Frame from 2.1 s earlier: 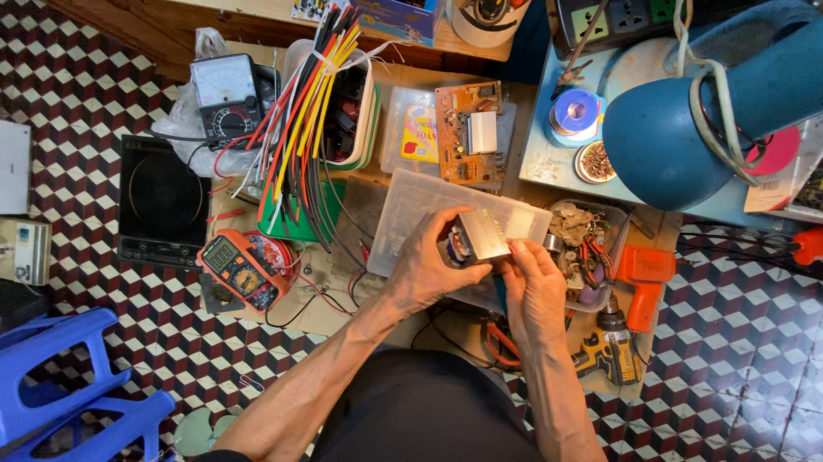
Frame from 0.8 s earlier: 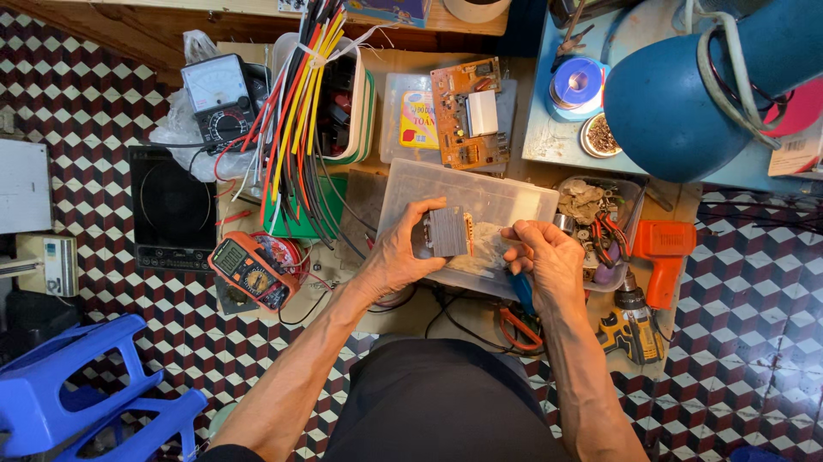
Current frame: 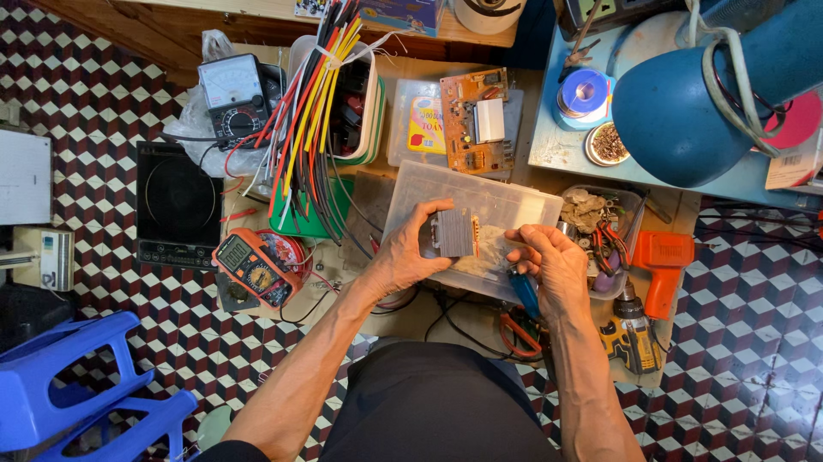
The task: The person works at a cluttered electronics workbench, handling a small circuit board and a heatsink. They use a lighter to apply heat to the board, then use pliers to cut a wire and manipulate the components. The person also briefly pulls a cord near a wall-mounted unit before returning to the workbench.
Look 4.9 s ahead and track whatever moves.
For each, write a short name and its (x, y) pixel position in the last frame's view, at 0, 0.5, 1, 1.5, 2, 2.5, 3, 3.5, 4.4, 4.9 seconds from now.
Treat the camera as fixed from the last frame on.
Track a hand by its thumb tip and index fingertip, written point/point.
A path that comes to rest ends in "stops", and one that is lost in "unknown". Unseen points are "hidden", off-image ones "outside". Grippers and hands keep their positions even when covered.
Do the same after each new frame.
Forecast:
bundle of coloured heat-shrink tubing: (312, 105) (312, 105) (312, 105) (312, 105) (312, 105) (312, 105) (312, 105) (305, 85) (344, 87) (336, 82)
left hand: (448, 263)/(448, 206) (451, 262)/(448, 203) (451, 261)/(456, 203) (447, 257)/(449, 177) (392, 224)/(398, 208) (380, 238)/(389, 225) (234, 192)/(235, 182) (267, 170)/(278, 176) (340, 185)/(347, 182) (357, 195)/(377, 180)
right hand: (528, 229)/(523, 231) (531, 226)/(526, 228) (534, 224)/(530, 226) (577, 221)/(579, 213) (557, 260)/(559, 254) (577, 249)/(574, 244) (549, 214)/(544, 213) (569, 252)/(566, 253) (399, 284)/(399, 280) (305, 190)/(323, 167)

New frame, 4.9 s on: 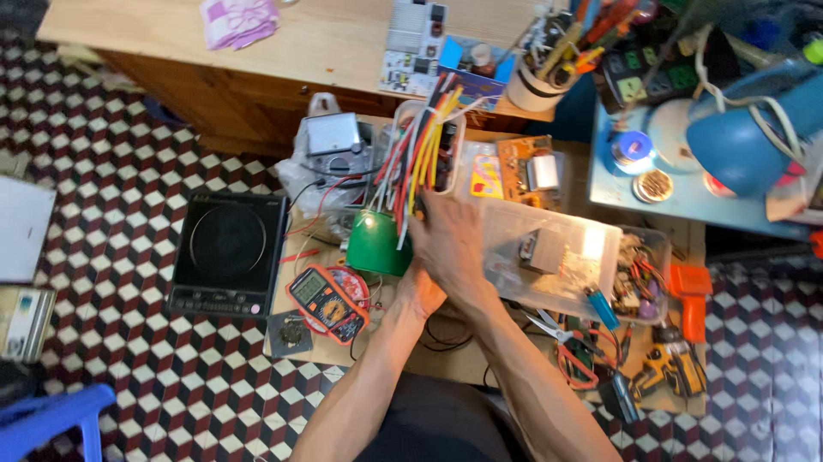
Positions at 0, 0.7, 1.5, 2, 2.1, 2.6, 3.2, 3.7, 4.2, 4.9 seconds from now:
orange-handled scissors: (567, 345) (591, 360) (554, 338) (534, 353) (539, 366) (467, 291) (428, 244) (424, 250) stops
bundle of coloured heat-shrink tubing: (419, 148) (427, 171) (427, 164) (406, 158) (410, 158) (412, 154) (412, 146) stops
left hand: (431, 238)/(446, 226) (433, 203)/(442, 202) (391, 214)/(387, 210) (365, 209)/(371, 215) (369, 213)/(371, 218) (360, 199)/(365, 201) (352, 193)/(361, 196) (369, 204)/(364, 192) (365, 204)/(369, 199) (368, 204)/(371, 199)
right hand: (411, 226)/(425, 208) (595, 389)/(596, 373) (559, 357)/(576, 334) (555, 374)/(560, 347) (557, 382)/(562, 360) (468, 297)/(462, 310) (430, 246)/(417, 254) (418, 260)/(420, 274) stops

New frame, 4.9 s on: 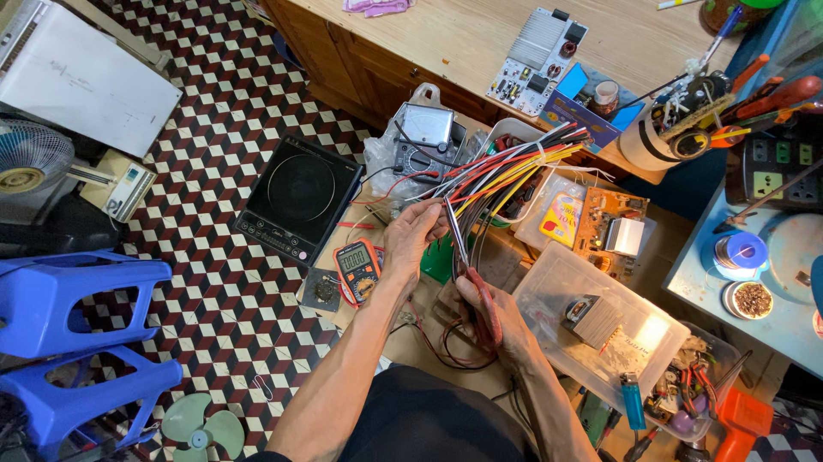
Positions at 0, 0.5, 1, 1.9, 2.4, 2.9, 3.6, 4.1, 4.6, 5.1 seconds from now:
orange-handled scissors: (471, 272) (473, 282) (491, 380) (583, 433) stops
short red heat-shrink piece: hidden hidden hidden (564, 359) (592, 369) (624, 321) (599, 329) (595, 330) (597, 337) (600, 336)
left hand: (434, 208)/(439, 203) (433, 213)/(438, 207) (410, 225)/(414, 224) (555, 348)/(556, 359) (579, 355)/(584, 365) (597, 343)/(586, 302) (593, 351)/(587, 300) (589, 344)/(591, 299) (599, 349)/(597, 307) (598, 341)/(600, 308)
right hand: (465, 281)/(456, 286) (463, 286)/(452, 301) (480, 408)/(499, 396) (595, 416)/(592, 402) (610, 380)/(605, 366) (643, 320)/(638, 321) (611, 334)/(600, 331) (605, 333)/(599, 334) (605, 337)/(600, 340) (606, 335)/(602, 341)

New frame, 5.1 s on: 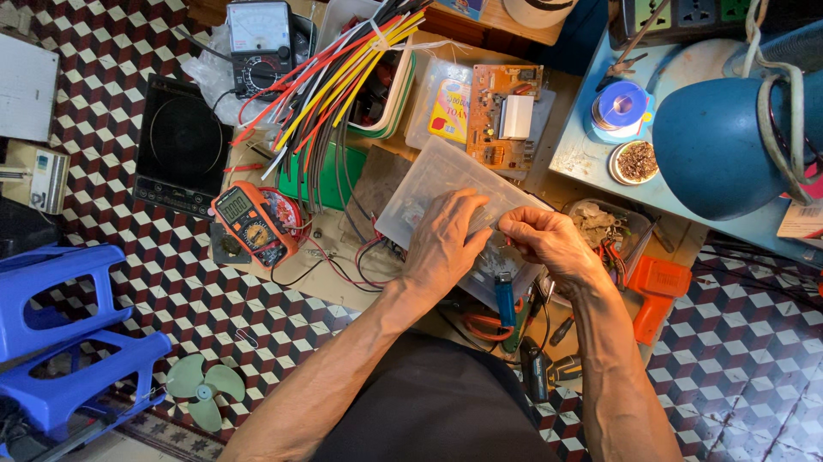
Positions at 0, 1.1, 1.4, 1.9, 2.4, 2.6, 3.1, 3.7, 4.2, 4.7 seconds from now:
right hand: (505, 225)/(504, 232) (527, 215)/(526, 209) (524, 216)/(523, 210) (520, 216)/(517, 213) (503, 216)/(512, 204) (505, 216)/(512, 206) (512, 219)/(505, 215) (513, 218)/(508, 219) stops

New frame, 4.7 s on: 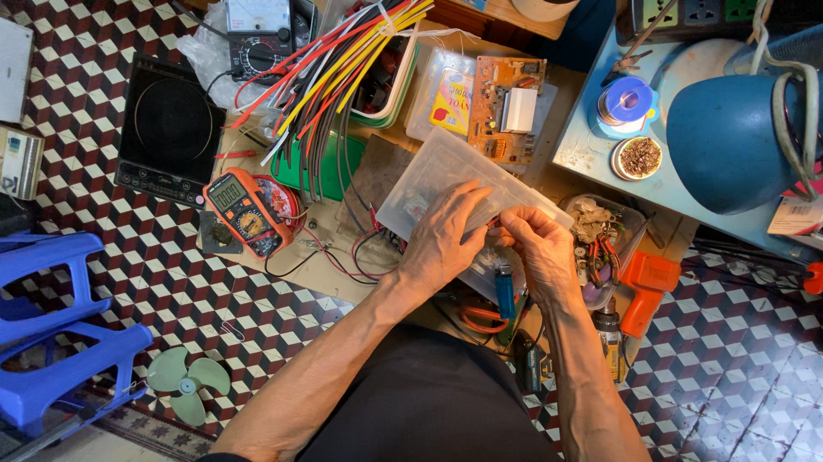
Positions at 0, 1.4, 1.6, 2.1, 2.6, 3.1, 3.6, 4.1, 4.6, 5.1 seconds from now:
blue lighter: (505, 293) (505, 293) (505, 293) (552, 305) (524, 241) (507, 233) (511, 230) (515, 230) (515, 231) (504, 239)
left hand: (483, 229)/(484, 189) (468, 221)/(462, 181) (482, 231)/(465, 184) (485, 231)/(459, 172) stops
right hand: (510, 215)/(505, 218) (555, 261)/(543, 251) (530, 292)/(536, 286) (558, 295)/(559, 269) (529, 210)/(516, 234) (525, 209)/(514, 224) (530, 202)/(518, 217) (533, 202)/(521, 218) (534, 204)/(520, 219) (519, 214)/(510, 228)

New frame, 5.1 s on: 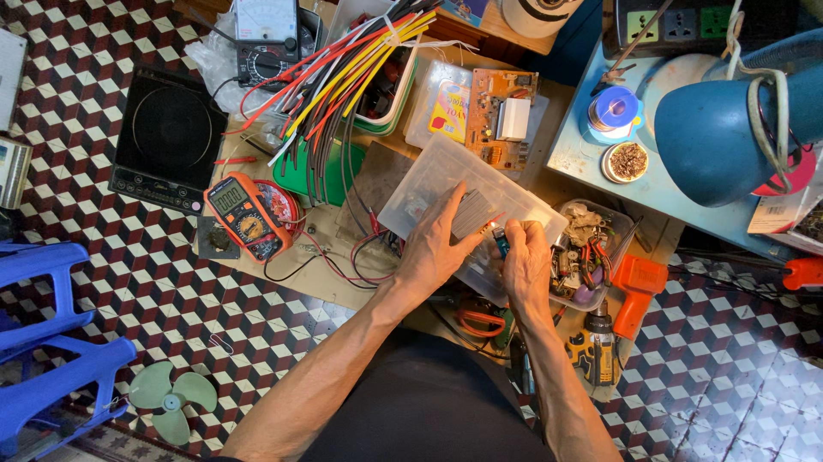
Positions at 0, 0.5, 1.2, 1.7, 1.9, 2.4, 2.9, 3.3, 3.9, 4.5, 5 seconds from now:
blue lighter: (502, 241) (502, 240) (509, 239) (499, 243) (503, 241) (537, 226) (515, 241) (513, 241) (515, 242) (503, 236) (501, 234)
left hand: (480, 237)/(459, 181) (480, 236)/(459, 180) (480, 240)/(460, 183) (479, 241)/(459, 184) (478, 241)/(459, 184) (480, 240)/(460, 182) (481, 241)/(460, 183) (478, 241)/(459, 182) (478, 241)/(459, 184) (470, 234)/(449, 184) (422, 225)/(415, 196)
right hand: (514, 220)/(506, 234) (515, 216)/(507, 232) (522, 219)/(514, 234) (511, 221)/(508, 239) (515, 218)/(511, 235) (557, 205)/(542, 217) (514, 237)/(527, 215) (513, 239)/(528, 203) (504, 232)/(511, 209) (520, 236)/(534, 211) (508, 244)/(513, 231)

